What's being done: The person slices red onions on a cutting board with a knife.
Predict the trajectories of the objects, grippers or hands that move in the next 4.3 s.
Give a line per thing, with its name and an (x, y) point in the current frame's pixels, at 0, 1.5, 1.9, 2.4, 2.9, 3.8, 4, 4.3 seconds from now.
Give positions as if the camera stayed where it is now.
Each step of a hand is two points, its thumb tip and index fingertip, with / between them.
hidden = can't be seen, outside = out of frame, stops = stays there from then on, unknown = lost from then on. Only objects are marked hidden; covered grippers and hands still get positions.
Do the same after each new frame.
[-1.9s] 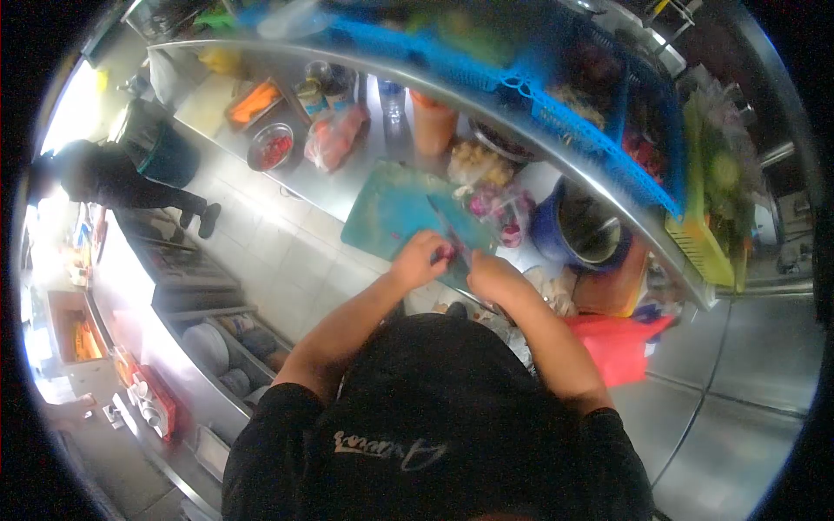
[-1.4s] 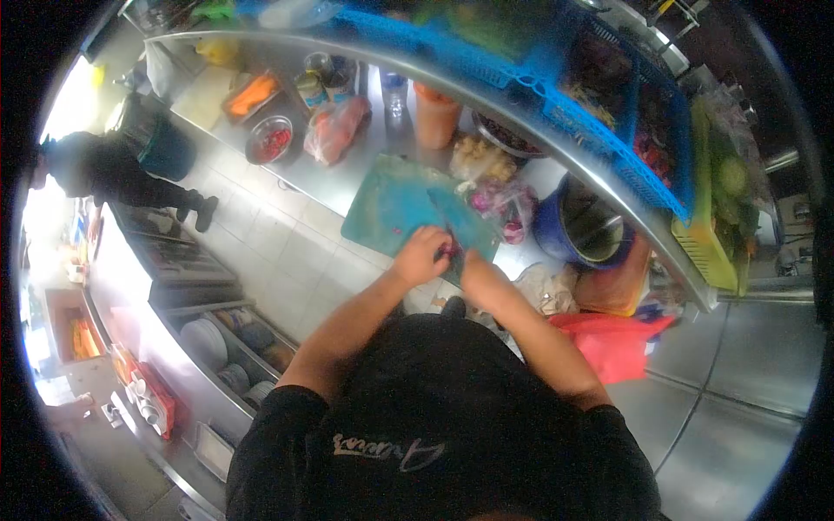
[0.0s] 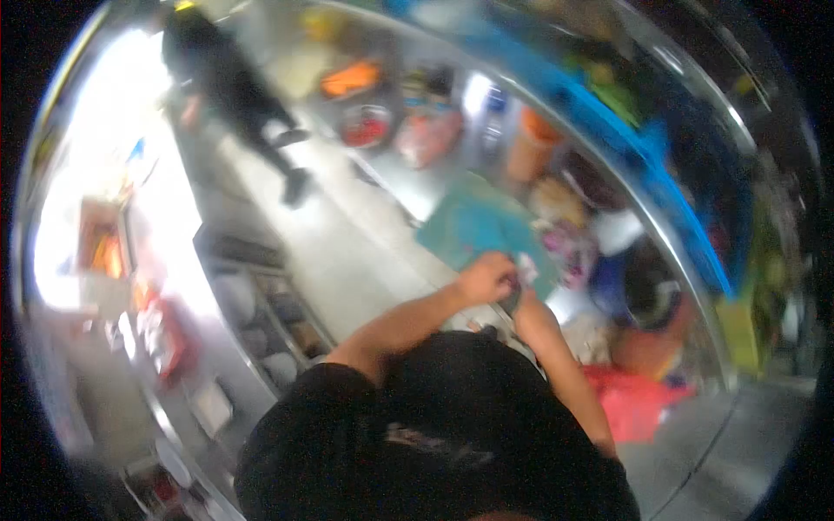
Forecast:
large kitchen knife: (513, 271) (507, 252) (509, 253) (510, 258) (512, 253) (532, 252) (538, 279) (554, 316)
left hand: (506, 285)/(510, 276) (507, 277)/(510, 272) (508, 275)/(509, 270) (508, 275)/(509, 271) (509, 272)/(510, 269) (466, 213)/(462, 205) (519, 254)/(520, 225) (531, 265)/(535, 247)
right hand: (521, 309)/(527, 296) (521, 303)/(524, 297) (520, 306)/(528, 284) (523, 306)/(526, 294) (524, 298)/(531, 276) (549, 297)/(553, 279) (540, 305)/(551, 290) (570, 347)/(582, 334)

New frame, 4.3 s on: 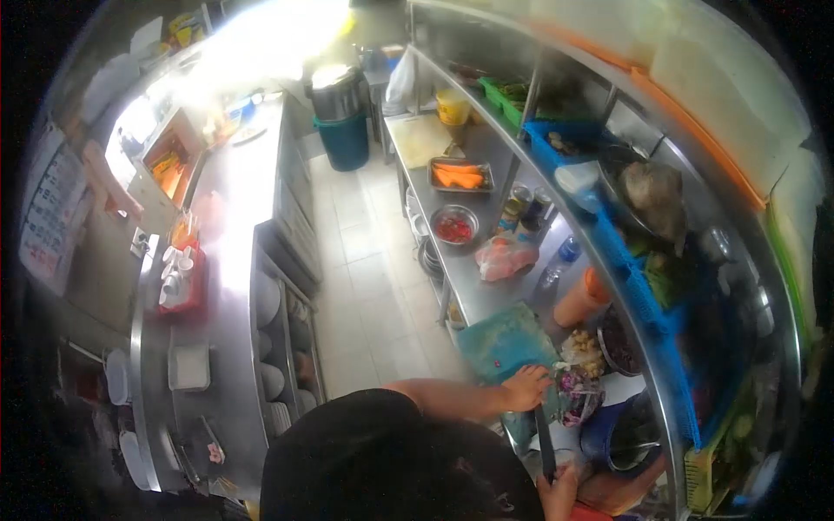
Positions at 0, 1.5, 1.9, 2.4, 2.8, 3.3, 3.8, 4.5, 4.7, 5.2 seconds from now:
large kitchen knife: (545, 443) (508, 436) (515, 410) (697, 416) (574, 492) (544, 490) (539, 476) (517, 457) (521, 445) (528, 416)
red onion piece: hidden (539, 400) (521, 355) hidden hidden hidden hidden hidden hidden hidden
red onion piece: hidden hidden hidden hidden hidden hidden hidden (554, 372) (521, 377) (530, 380)
left hand: (542, 396)/(551, 382) (543, 408)/(547, 391) (531, 361)/(536, 347) (738, 303)/(739, 291) (731, 379)/(744, 359) (536, 412)/(546, 389) (572, 401)/(577, 394) (547, 381)/(561, 370) (520, 386)/(531, 381) (530, 384)/(530, 381)
right hand: (547, 472)/(562, 464) (511, 451)/(507, 447) (507, 433)/(507, 415) (695, 423)/(686, 402) outside/(563, 519) (538, 519)/(541, 512) (542, 504)/(545, 494) (504, 476)/(512, 470) (506, 453)/(511, 450) (515, 426)/(517, 425)

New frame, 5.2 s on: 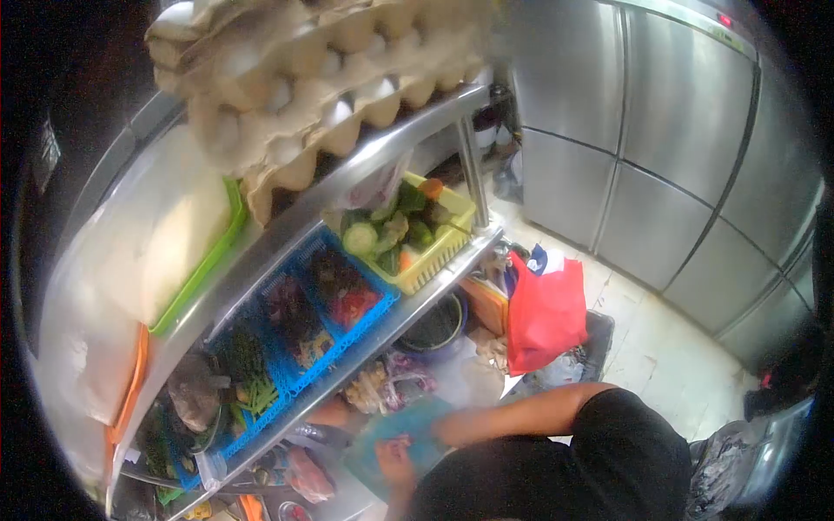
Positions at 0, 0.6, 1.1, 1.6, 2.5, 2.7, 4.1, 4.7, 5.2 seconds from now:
large kitchen knife: (436, 429) (403, 433) (402, 443) (405, 445) (409, 424) (409, 428) (416, 454) (381, 359) (506, 334)
red onion piece: (400, 444) (401, 443) (405, 448) (403, 442) (402, 427) (404, 427) (378, 454) hidden hidden
left hand: (403, 443)/(401, 442) (407, 447)/(400, 441) (412, 456)/(404, 449) (412, 456)/(404, 451) (404, 432)/(403, 429) (404, 432)/(402, 432) (380, 445)/(370, 446) (288, 253)/(280, 247) (328, 283)/(329, 268)
right hand: (447, 442)/(446, 437) (435, 433)/(430, 426) (432, 440)/(428, 436) (427, 445)/(425, 440) (428, 430)/(422, 423) (433, 435)/(426, 429) (438, 462)/(432, 454) (397, 394)/(385, 373) (538, 379)/(533, 370)

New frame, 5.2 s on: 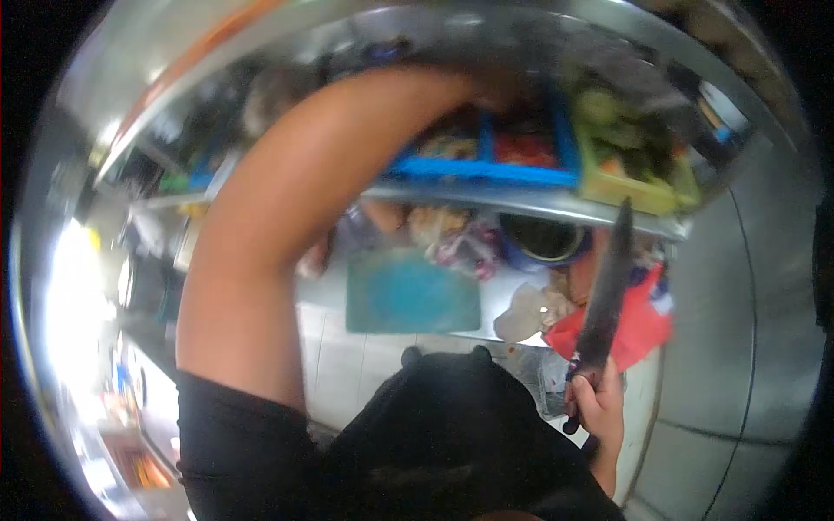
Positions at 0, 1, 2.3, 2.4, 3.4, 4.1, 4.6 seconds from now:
large kitchen knife: (601, 317) (519, 334) (525, 338) (522, 338) (437, 302) (413, 302) (424, 297)
left hand: (514, 111)/(525, 100) (477, 268)/(476, 262) (495, 234)/(487, 222) (494, 236)/(487, 223) (402, 303)/(397, 286) (403, 302)/(397, 292) (400, 308)/(401, 298)
right hand: (578, 379)/(582, 367) (540, 380)/(544, 365) (535, 386)/(543, 373) (534, 385)/(542, 373) (466, 333)/(469, 320) (424, 316)/(432, 312) (443, 312)/(449, 312)

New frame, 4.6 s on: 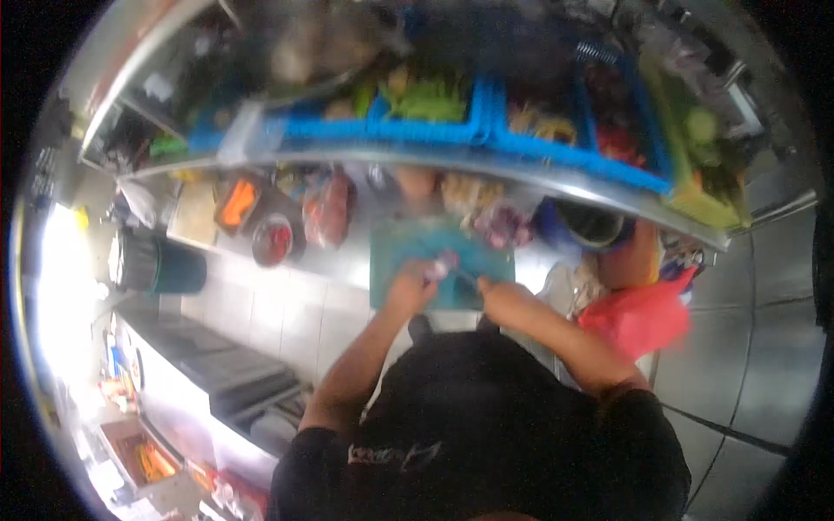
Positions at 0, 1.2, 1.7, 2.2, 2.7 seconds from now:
large kitchen knife: (464, 275) (455, 284) stops
right hand: (485, 293)/(489, 291) (479, 305)/(477, 300) (475, 307)/(475, 300) (470, 308)/(473, 305) (476, 309)/(473, 298)

